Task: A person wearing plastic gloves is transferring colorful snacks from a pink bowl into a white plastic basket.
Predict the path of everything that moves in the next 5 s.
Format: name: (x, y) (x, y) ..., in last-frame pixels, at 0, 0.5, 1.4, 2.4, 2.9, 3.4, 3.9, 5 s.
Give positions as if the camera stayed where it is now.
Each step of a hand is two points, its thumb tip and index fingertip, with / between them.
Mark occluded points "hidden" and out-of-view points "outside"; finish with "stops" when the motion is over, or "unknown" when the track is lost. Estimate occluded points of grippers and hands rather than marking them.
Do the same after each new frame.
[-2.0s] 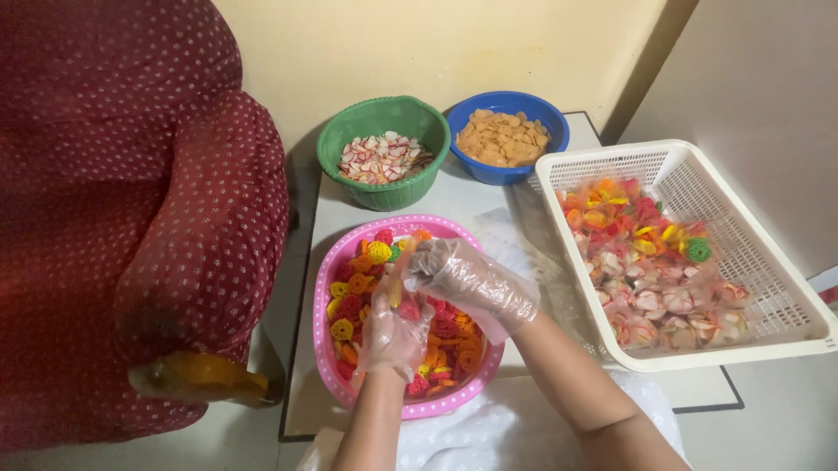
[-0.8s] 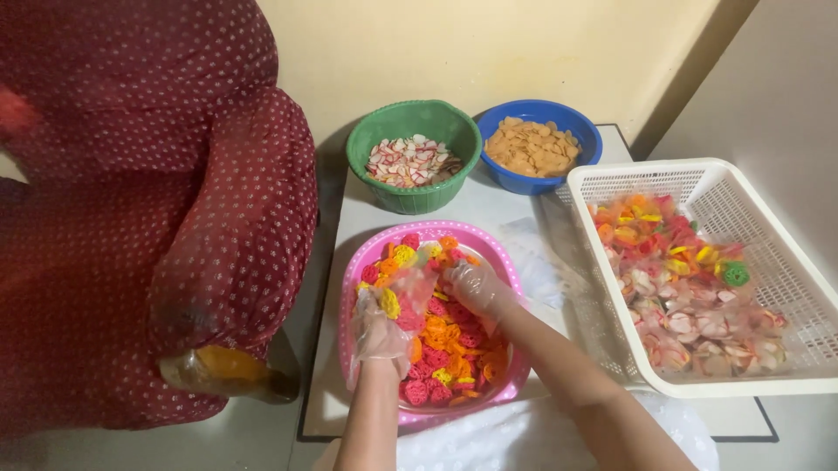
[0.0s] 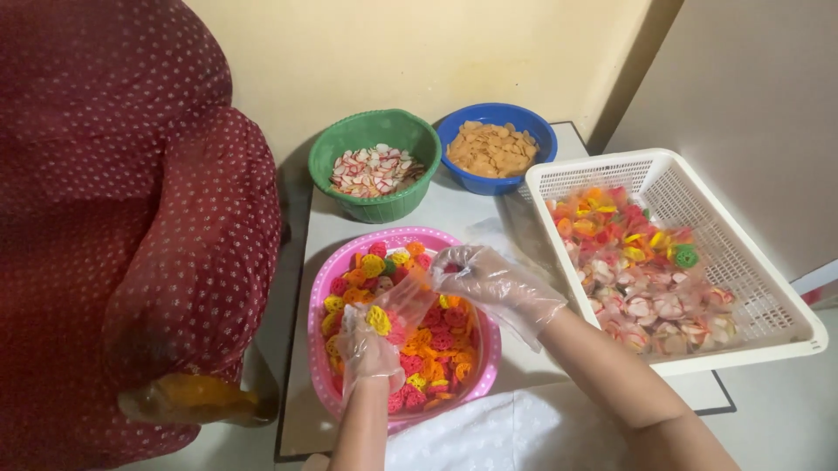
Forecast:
clear plastic bag of colorful snacks: (399, 307) (406, 307) (422, 307) (434, 316) (429, 319) (431, 320) (379, 314) (371, 317)
left hand: (357, 305)/(374, 300) (394, 348)/(362, 313) (376, 301)/(392, 306) (424, 305)/(429, 305) (420, 314)/(426, 298) (407, 314)/(413, 293) (364, 306)/(366, 286) (348, 309)/(353, 285)
right hand: (435, 283)/(433, 276) (438, 299)/(437, 294) (446, 290)/(441, 283) (427, 297)/(426, 293) (419, 303)/(406, 301) (427, 300)/(412, 302) (419, 280)/(416, 275) (406, 270)/(400, 266)

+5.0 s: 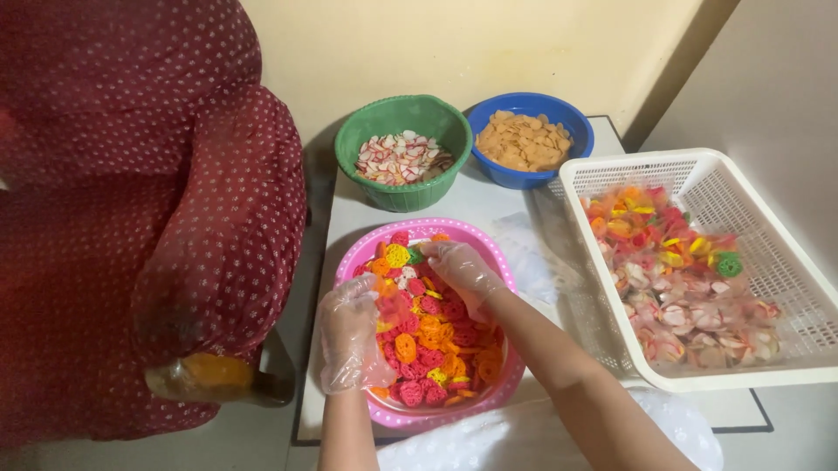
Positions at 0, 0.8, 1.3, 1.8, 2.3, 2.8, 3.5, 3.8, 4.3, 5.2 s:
clear plastic bag of colorful snacks: (392, 310) (394, 315) (420, 318) (419, 314) (412, 294) (407, 304) (354, 296) (362, 294) (379, 292) (416, 304)
green flower-shaped snack: (415, 255) (418, 276) (421, 293) (413, 296) (407, 299) (400, 302) (346, 292) (354, 290) (369, 292) (411, 304)
left hand: (369, 301)/(374, 277) (373, 300)/(377, 281) (414, 310)/(416, 292) (408, 305)/(409, 278) (383, 294)/(377, 291) (368, 297)/(385, 300) (383, 301)/(335, 294) (390, 299)/(339, 295) (398, 303)/(354, 287) (372, 293)/(393, 287)
right hand: (427, 263)/(420, 258) (433, 303)/(433, 293) (407, 307)/(405, 281) (425, 330)/(419, 310) (442, 287)/(447, 293) (437, 302)/(435, 306) (418, 270)/(418, 260) (400, 286)/(400, 281) (425, 285)/(416, 274) (433, 294)/(429, 263)

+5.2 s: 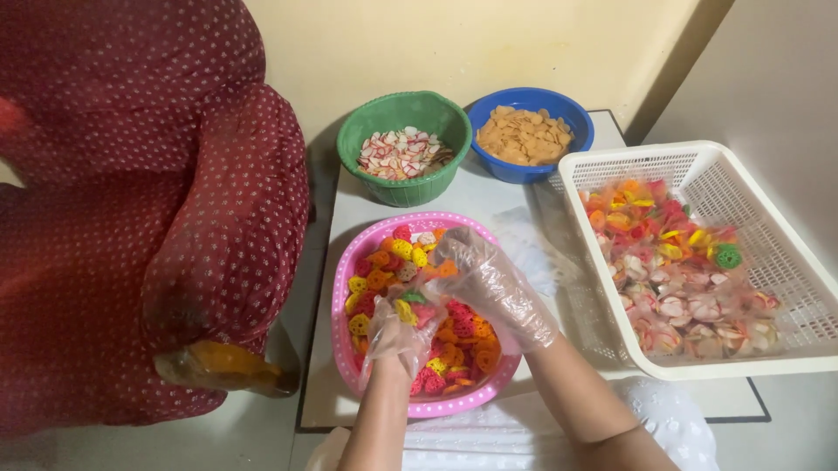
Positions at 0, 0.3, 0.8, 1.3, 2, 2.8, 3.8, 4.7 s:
clear plastic bag of colorful snacks: (418, 296) (409, 287) (392, 287) (397, 290) (416, 300) (420, 300) (436, 291) (396, 283)
green flower-shaped snack: (414, 297) (400, 289) (383, 287) (386, 290) (408, 298) (410, 297) hidden (386, 288)
left hand: (375, 286)/(396, 280) (365, 284)/(391, 276) (361, 294)/(373, 283) (374, 303)/(363, 287) (373, 289)/(388, 290) (373, 294)/(390, 295) (398, 279)/(422, 273) (368, 294)/(381, 288)
right hand: (434, 285)/(430, 255) (448, 250)/(447, 237) (452, 291)/(462, 284) (434, 295)/(448, 277) (427, 295)/(434, 284) (447, 271)/(452, 274) (454, 256)/(445, 253) (452, 294)/(464, 285)

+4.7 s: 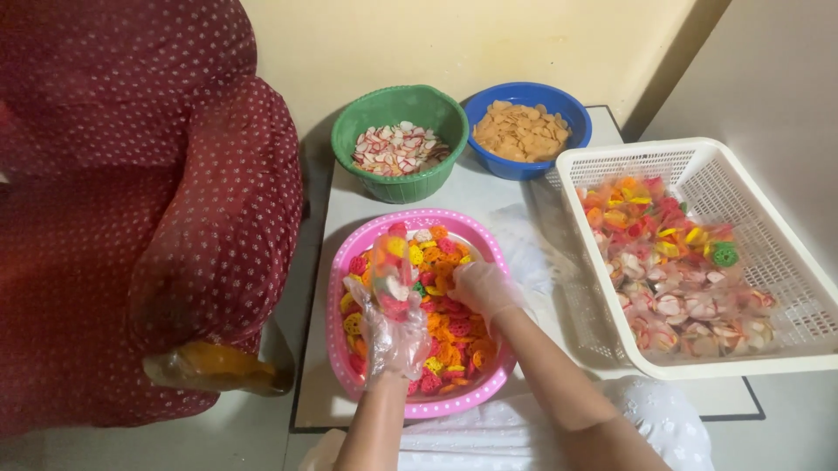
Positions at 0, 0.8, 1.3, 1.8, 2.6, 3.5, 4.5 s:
clear plastic bag of colorful snacks: (393, 279) (421, 282) (431, 295) (437, 293) (454, 295) (454, 305) (539, 344)
green flower-shaped snack: (382, 284) (410, 284) (417, 292) (427, 292) hidden hidden hidden
white flower-shaped snack: (397, 288) (425, 291) (443, 305) (449, 302) hidden hidden hidden
red flower-shaped snack: hidden (455, 246) (447, 262) (441, 273) hidden hidden hidden
left hand: (364, 290)/(377, 283) (389, 287)/(411, 274) (394, 284)/(423, 283) (401, 277)/(428, 271) (410, 280)/(451, 274) (416, 271)/(451, 280) (506, 327)/(511, 304)
right hand: (449, 290)/(461, 281) (460, 252)/(459, 236) (432, 284)/(431, 266) (457, 286)/(441, 265) (477, 269)/(463, 270) (460, 297)/(458, 292) (531, 331)/(525, 337)

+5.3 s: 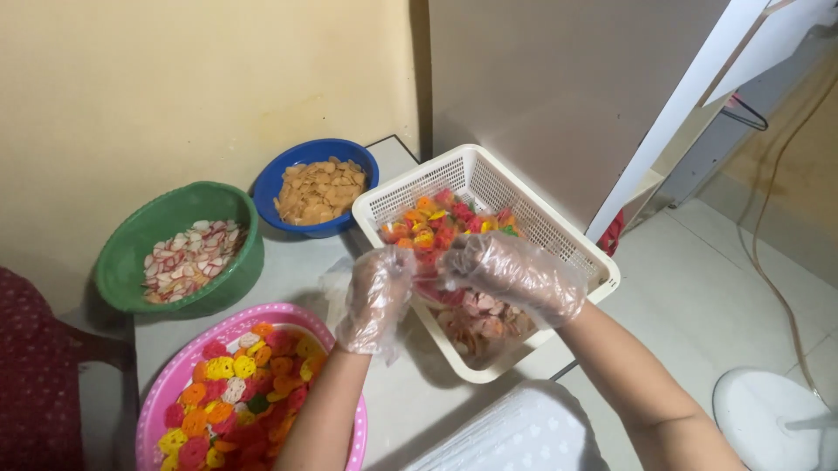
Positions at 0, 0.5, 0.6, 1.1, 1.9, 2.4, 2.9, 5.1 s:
clear plastic bag of colorful snacks: (433, 284) (481, 175) (479, 167) (467, 185) (460, 198) stops
left hand: (412, 263)/(415, 266) (458, 168)/(463, 163) (459, 166)/(462, 162) (461, 189)/(457, 191) (423, 200)/(422, 192) (337, 260)/(329, 248) (261, 392)/(258, 368) (268, 392)/(265, 364)
right hand: (445, 278)/(447, 276) (504, 157)/(505, 171) (492, 144)/(493, 158) (478, 196)/(476, 195) (487, 198)/(494, 198) (388, 248)/(386, 242) (348, 330)/(348, 314) (373, 321)/(379, 319)

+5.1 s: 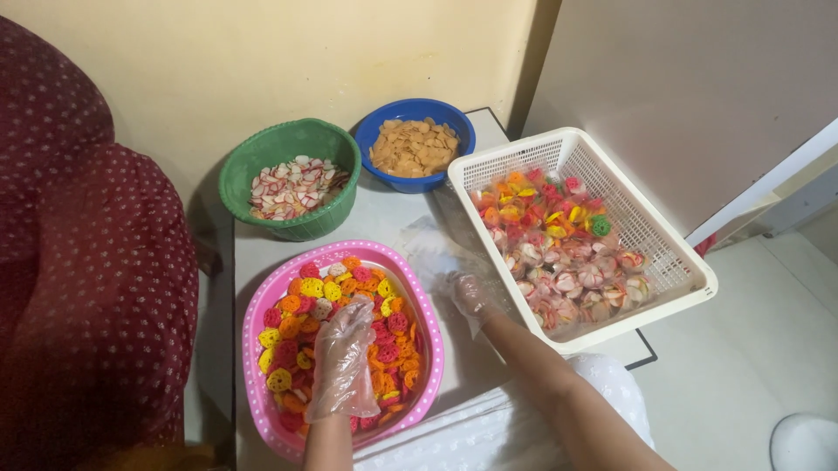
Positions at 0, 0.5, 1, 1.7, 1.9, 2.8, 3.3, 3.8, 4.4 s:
empty clear plastic bag: (441, 270) (438, 264) (388, 314) (396, 339) (402, 342) (404, 352) (402, 346) (406, 353) (402, 354)
left hand: (369, 322)/(364, 300) (369, 320)/(365, 301) (347, 321)/(358, 308) (394, 325)/(392, 316) (393, 331)/(397, 316) (396, 332)/(400, 311) (391, 326)/(388, 310) (374, 326)/(389, 313) (395, 336)/(396, 323)
right hand: (440, 288)/(445, 289) (451, 273)/(452, 275) (424, 271)/(410, 276) (398, 313)/(388, 308) (395, 309)/(394, 310) (393, 312)/(386, 310) (396, 308)/(383, 304) (388, 312)/(385, 309) (445, 341)/(391, 290)

